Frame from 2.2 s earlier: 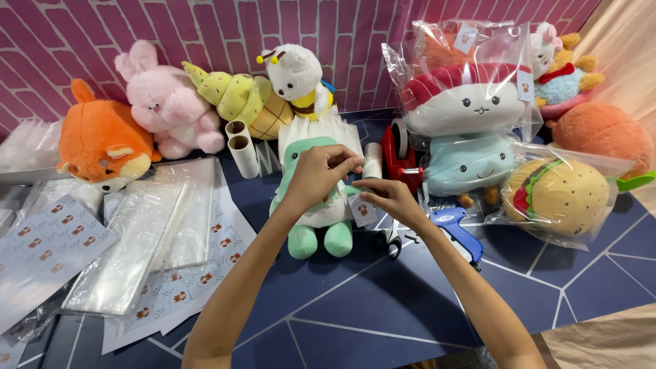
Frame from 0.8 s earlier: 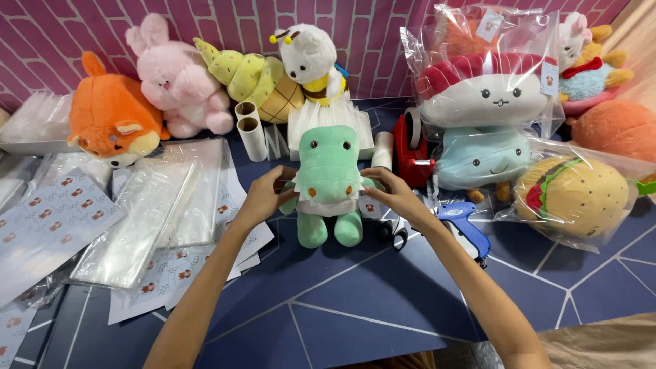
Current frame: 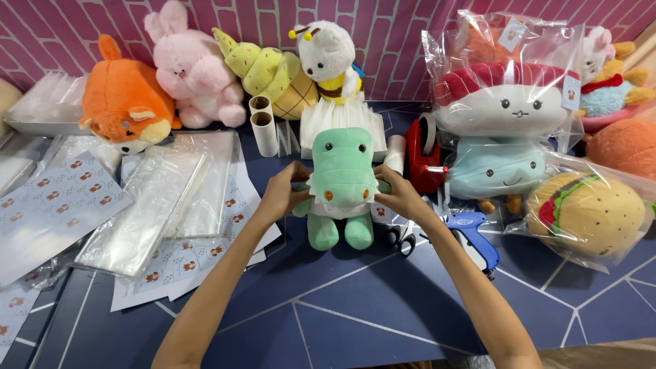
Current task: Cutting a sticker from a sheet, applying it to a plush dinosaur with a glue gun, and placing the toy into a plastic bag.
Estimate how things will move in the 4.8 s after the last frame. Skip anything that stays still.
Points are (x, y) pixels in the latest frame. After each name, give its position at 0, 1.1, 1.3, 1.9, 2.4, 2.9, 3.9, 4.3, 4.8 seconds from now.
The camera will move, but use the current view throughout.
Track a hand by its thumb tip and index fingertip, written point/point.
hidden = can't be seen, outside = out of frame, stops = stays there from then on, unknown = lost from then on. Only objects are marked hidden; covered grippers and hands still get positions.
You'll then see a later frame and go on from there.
pack of clear plastic bags: (141, 213) (141, 213) (136, 215) (158, 201) (172, 195) (187, 186) (231, 156) (229, 152) (244, 147)
left hand: (321, 189)/(311, 177) (194, 178)/(179, 171) (190, 171)/(186, 172) (200, 159)/(190, 148) (192, 170)/(166, 166) (189, 164)/(180, 164) (266, 149)/(242, 137) (271, 146)/(247, 136) (269, 145)/(247, 135)
right hand: (370, 198)/(367, 174) (382, 170)/(380, 143) (400, 152)/(398, 126) (415, 140)/(411, 118) (428, 136)/(425, 112) (431, 133)/(427, 110) (319, 113)/(307, 108) (299, 129)/(303, 114) (313, 111)/(306, 113)

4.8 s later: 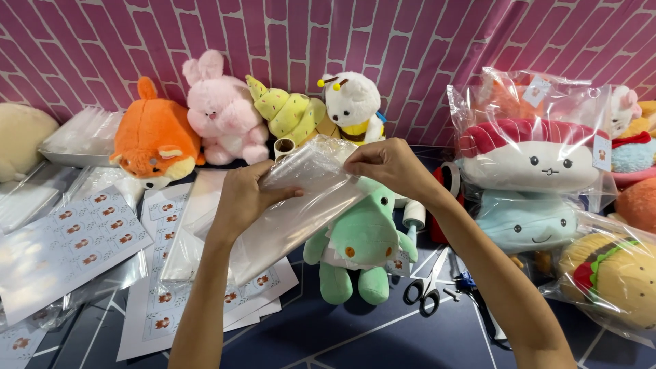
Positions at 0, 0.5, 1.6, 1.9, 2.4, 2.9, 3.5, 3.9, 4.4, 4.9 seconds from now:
pack of clear plastic bags: (287, 213) (297, 212) (289, 204) (294, 212) (294, 213) (290, 221) (279, 225) (243, 222) (160, 231) (167, 241)
single clear plastic bag: hidden hidden (327, 158) (330, 160) (355, 136) (382, 113) (445, 96) (465, 111) (469, 174) (465, 180)
left hand: (299, 196)/(277, 184) (314, 202)/(275, 191) (299, 198)/(270, 196) (302, 208)/(272, 199) (299, 203)/(264, 198) (295, 207)/(285, 199) (291, 206)/(278, 199) (250, 201)/(239, 200) (159, 196)/(117, 207) (172, 208)/(146, 208)
right hand: (348, 167)/(342, 169) (367, 147)/(364, 148) (372, 127)/(364, 129) (370, 125)/(363, 128) (424, 78)/(423, 82) (459, 48)/(457, 55) (578, 22)/(568, 29) (593, 87)/(586, 94) (541, 151)/(535, 157) (530, 151)/(527, 156)

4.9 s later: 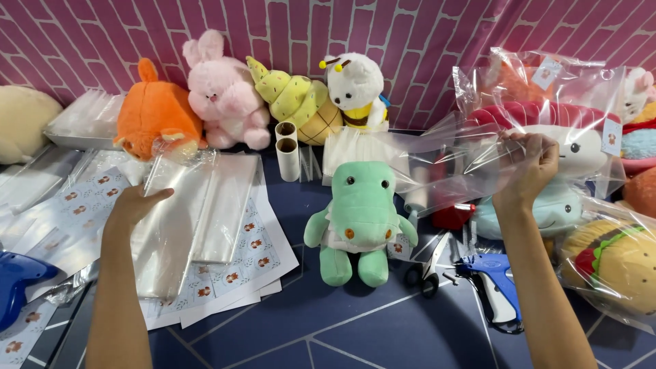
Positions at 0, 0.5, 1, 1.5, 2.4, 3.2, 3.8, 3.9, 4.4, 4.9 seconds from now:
pack of clear plastic bags: (169, 223) (186, 223) (170, 223) stops
single clear plastic bag: (466, 164) (458, 166) (461, 161) (488, 117) (360, 236) (369, 253) (365, 231) (366, 228) (355, 230) (356, 225)
left hand: (173, 190)/(148, 190) (189, 188)/(160, 188) (190, 185)/(136, 159) (345, 161)/(339, 95) (285, 153)/(275, 176) (320, 177)/(306, 204) (309, 179)/(310, 142) (304, 159)/(310, 153) (297, 137)/(293, 146) (290, 137)/(295, 149)
right hand: (535, 133)/(531, 139) (526, 131)/(520, 135) (531, 119)/(529, 125) (637, 58)/(629, 46) (434, 248)/(449, 214) (414, 268)/(401, 222) (458, 187)/(434, 179) (454, 190)/(432, 179) (440, 192)/(430, 188) (442, 185)/(433, 183)

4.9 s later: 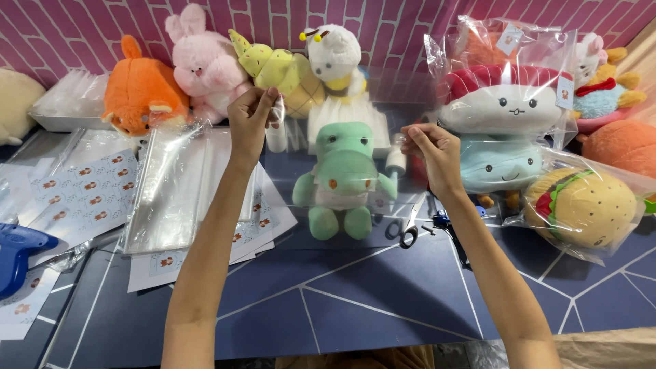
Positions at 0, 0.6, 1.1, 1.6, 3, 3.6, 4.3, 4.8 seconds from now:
green plush dinosaur: (343, 180) (343, 180) (343, 180) (343, 180) (378, 164) (423, 151) (412, 156) (447, 145)
single clear plastic bag: (338, 169) (346, 157) (312, 132) (128, 55) (266, 162) (286, 177) (292, 185) (298, 185)
left hand: (275, 88)/(280, 101) (281, 83)/(288, 90) (249, 70)/(254, 68) outside (292, 197)/(298, 184) (333, 197)/(304, 203) (322, 211)/(314, 208) (329, 180)/(326, 186)
right hand: (412, 129)/(405, 129) (419, 127)/(405, 114) (425, 103)/(396, 102) (413, 114)/(397, 119) (413, 115)/(404, 116) (484, 149)/(467, 149) (469, 155)/(453, 154) (490, 151)/(477, 147)

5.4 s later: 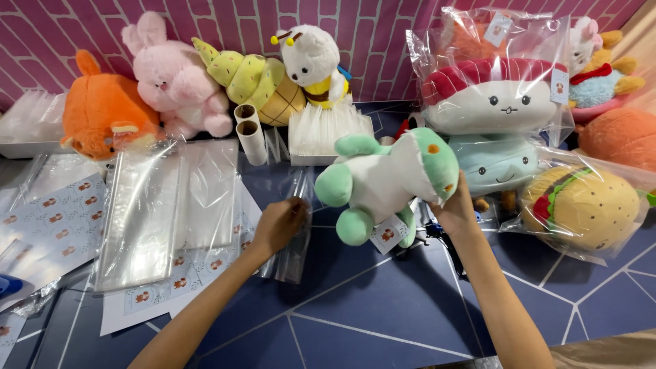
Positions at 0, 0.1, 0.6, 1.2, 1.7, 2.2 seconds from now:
green plush dinosaur: (390, 182) (375, 192) (344, 207) (344, 205) (346, 207) (345, 210)
left hand: (304, 209)/(306, 210) (301, 204)/(301, 207) (322, 214)/(309, 194) (321, 215)/(309, 194) (322, 218)/(310, 197) (320, 222)/(308, 200)
right hand: (448, 155)/(430, 157) (433, 151)/(414, 156) (375, 151)/(365, 152) (366, 231)/(372, 186) (361, 237)/(363, 183) (354, 146)/(344, 144)

